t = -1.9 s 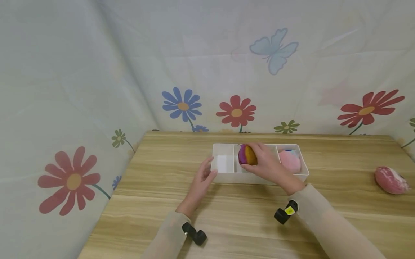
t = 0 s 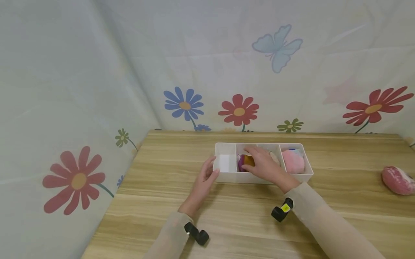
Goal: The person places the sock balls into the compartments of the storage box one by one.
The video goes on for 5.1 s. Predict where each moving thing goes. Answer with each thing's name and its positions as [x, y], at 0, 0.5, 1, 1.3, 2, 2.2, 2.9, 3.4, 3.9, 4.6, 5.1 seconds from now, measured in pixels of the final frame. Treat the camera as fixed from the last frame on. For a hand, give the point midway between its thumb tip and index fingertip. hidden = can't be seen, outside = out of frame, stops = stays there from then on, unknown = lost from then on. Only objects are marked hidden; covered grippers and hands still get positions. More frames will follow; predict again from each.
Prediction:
right hand: [237, 157] [240, 156] [249, 155] [257, 154] [272, 152] [277, 152] [294, 151] [306, 153] [320, 155] [339, 159] [355, 161]

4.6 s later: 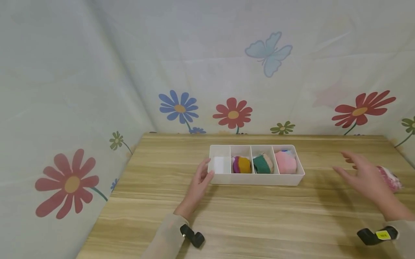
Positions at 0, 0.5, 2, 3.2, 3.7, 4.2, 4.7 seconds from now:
dark pink and white patterned sock ball: [387, 178] hidden [383, 177] [379, 176] [375, 175] [371, 175] [371, 174]
right hand: [329, 159] [344, 161] [372, 165] [365, 172] [359, 171] [355, 171] [355, 171]

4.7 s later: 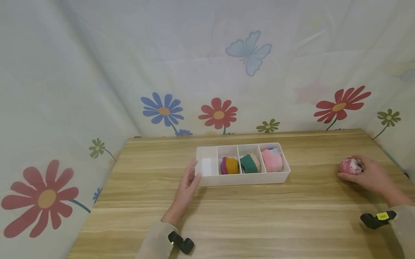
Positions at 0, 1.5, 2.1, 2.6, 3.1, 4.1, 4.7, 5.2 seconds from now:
dark pink and white patterned sock ball: [351, 168] [340, 158] [328, 153] [318, 150] [304, 148] [282, 146] [271, 147] [262, 148]
right hand: [338, 165] [325, 156] [314, 152] [304, 148] [291, 146] [270, 146] [260, 147] [251, 149]

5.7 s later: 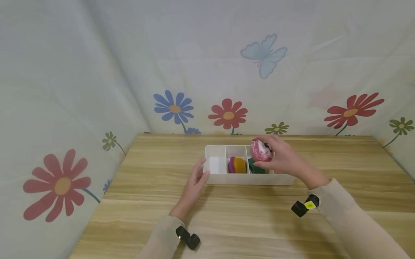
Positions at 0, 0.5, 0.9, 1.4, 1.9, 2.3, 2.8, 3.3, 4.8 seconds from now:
dark pink and white patterned sock ball: [262, 150] [254, 151] [248, 152] [238, 153] [229, 155] [223, 155] [218, 155] [215, 156] [214, 162]
right hand: [250, 151] [243, 152] [237, 153] [228, 153] [219, 155] [213, 155] [208, 155] stops

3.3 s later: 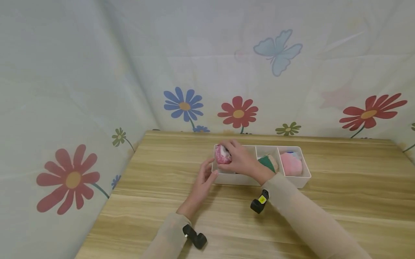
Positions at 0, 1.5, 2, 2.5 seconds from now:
right hand: [214, 155] [216, 157] [222, 158] [231, 158]

